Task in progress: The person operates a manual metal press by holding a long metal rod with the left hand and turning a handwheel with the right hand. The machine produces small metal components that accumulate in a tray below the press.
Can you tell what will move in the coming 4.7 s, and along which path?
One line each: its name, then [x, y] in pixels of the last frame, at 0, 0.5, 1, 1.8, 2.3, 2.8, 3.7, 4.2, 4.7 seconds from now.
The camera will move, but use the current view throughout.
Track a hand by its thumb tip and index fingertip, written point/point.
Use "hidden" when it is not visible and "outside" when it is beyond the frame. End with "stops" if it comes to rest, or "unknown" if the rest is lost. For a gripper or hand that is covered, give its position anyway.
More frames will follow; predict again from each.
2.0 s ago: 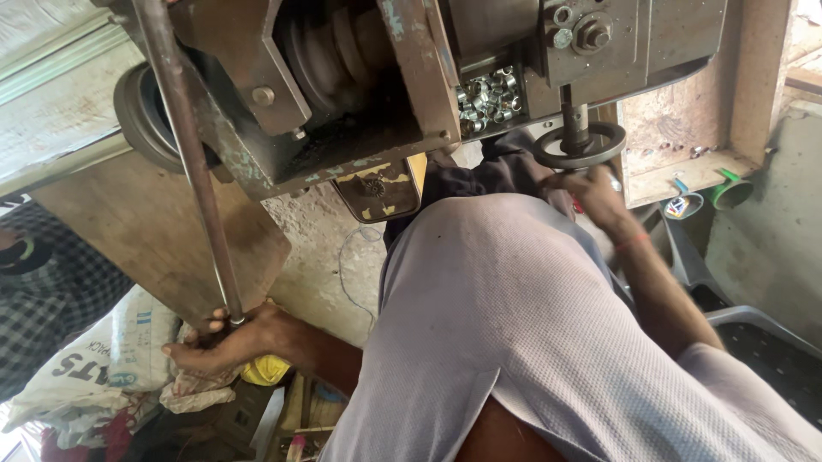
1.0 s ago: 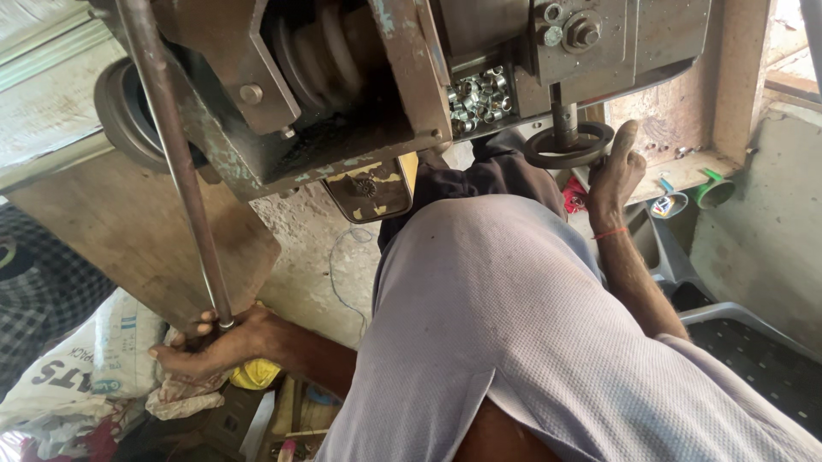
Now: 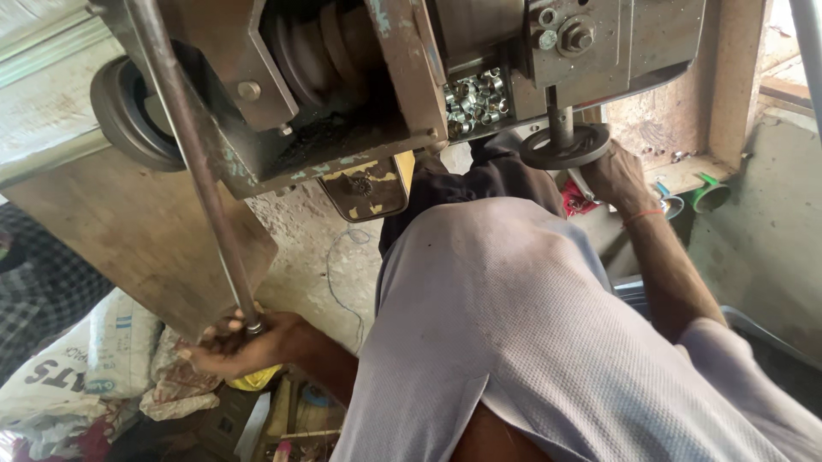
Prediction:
left hand: [218, 326]/[180, 339] [151, 356]/[180, 346] [157, 355]/[188, 349] [161, 354]/[185, 341] [155, 358]/[183, 345] [156, 363]/[188, 351] [158, 356]/[188, 345] stops
right hand: [573, 154]/[577, 144] [570, 163]/[565, 147] [613, 146]/[572, 164] [579, 151]/[563, 173] [542, 182]/[537, 179] [532, 171]/[532, 173] [635, 137]/[589, 153] [594, 151]/[579, 171] [559, 178]/[547, 180]

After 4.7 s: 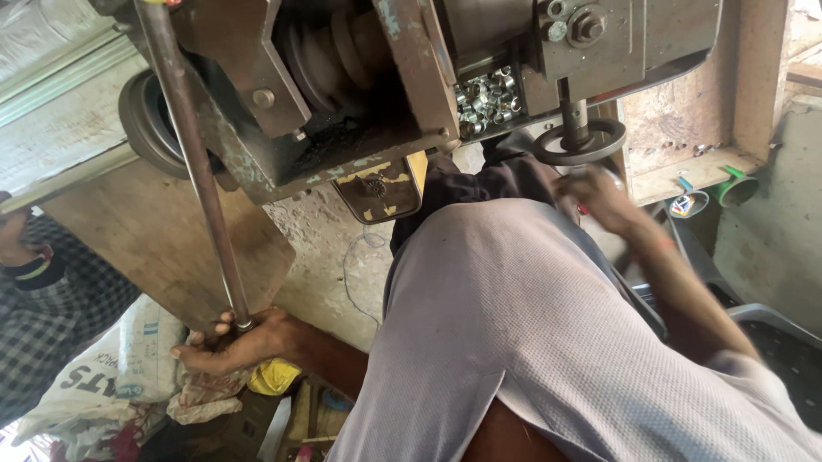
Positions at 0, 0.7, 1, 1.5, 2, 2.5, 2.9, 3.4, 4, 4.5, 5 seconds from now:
left hand: [173, 353]/[195, 341] [166, 354]/[195, 341] [165, 354]/[193, 344] [168, 352]/[195, 340] [166, 354]/[192, 339] [214, 320]/[181, 336] [191, 358]/[216, 334] [166, 353]/[196, 340] [169, 353]/[201, 343] [172, 353]/[196, 341] [168, 354]/[196, 337]
right hand: [567, 175]/[555, 177] [578, 167]/[585, 137] [543, 165]/[543, 157] [649, 128]/[603, 154] [534, 156]/[535, 157] [553, 157]/[552, 150] [544, 156]/[547, 156] [559, 159]/[557, 153] [654, 132]/[608, 162] [542, 158]/[543, 170] [548, 174]/[541, 171]

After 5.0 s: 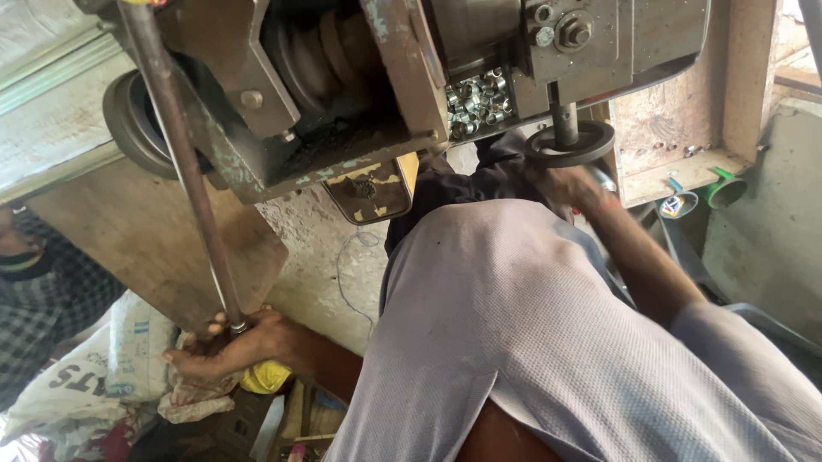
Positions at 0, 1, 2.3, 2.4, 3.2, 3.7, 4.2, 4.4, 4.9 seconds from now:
long metal lever rod: [187, 168] [199, 175] [201, 170] [201, 170] [193, 172] [212, 164] [208, 163] [203, 166] [201, 170]
left hand: [164, 358]/[192, 340] [175, 357]/[205, 341] [175, 352]/[205, 342] [175, 353]/[206, 343] [167, 357]/[190, 339] [215, 355]/[231, 333] [210, 356]/[221, 328] [242, 324]/[210, 347] [176, 363]/[201, 344]
right hand: [544, 173]/[536, 170] [549, 168]/[543, 176] [657, 125]/[612, 161] [657, 120]/[618, 158] [556, 181]/[542, 183] [587, 148]/[609, 143] [590, 146]/[604, 138] [590, 145]/[601, 131] [602, 151]/[594, 149]

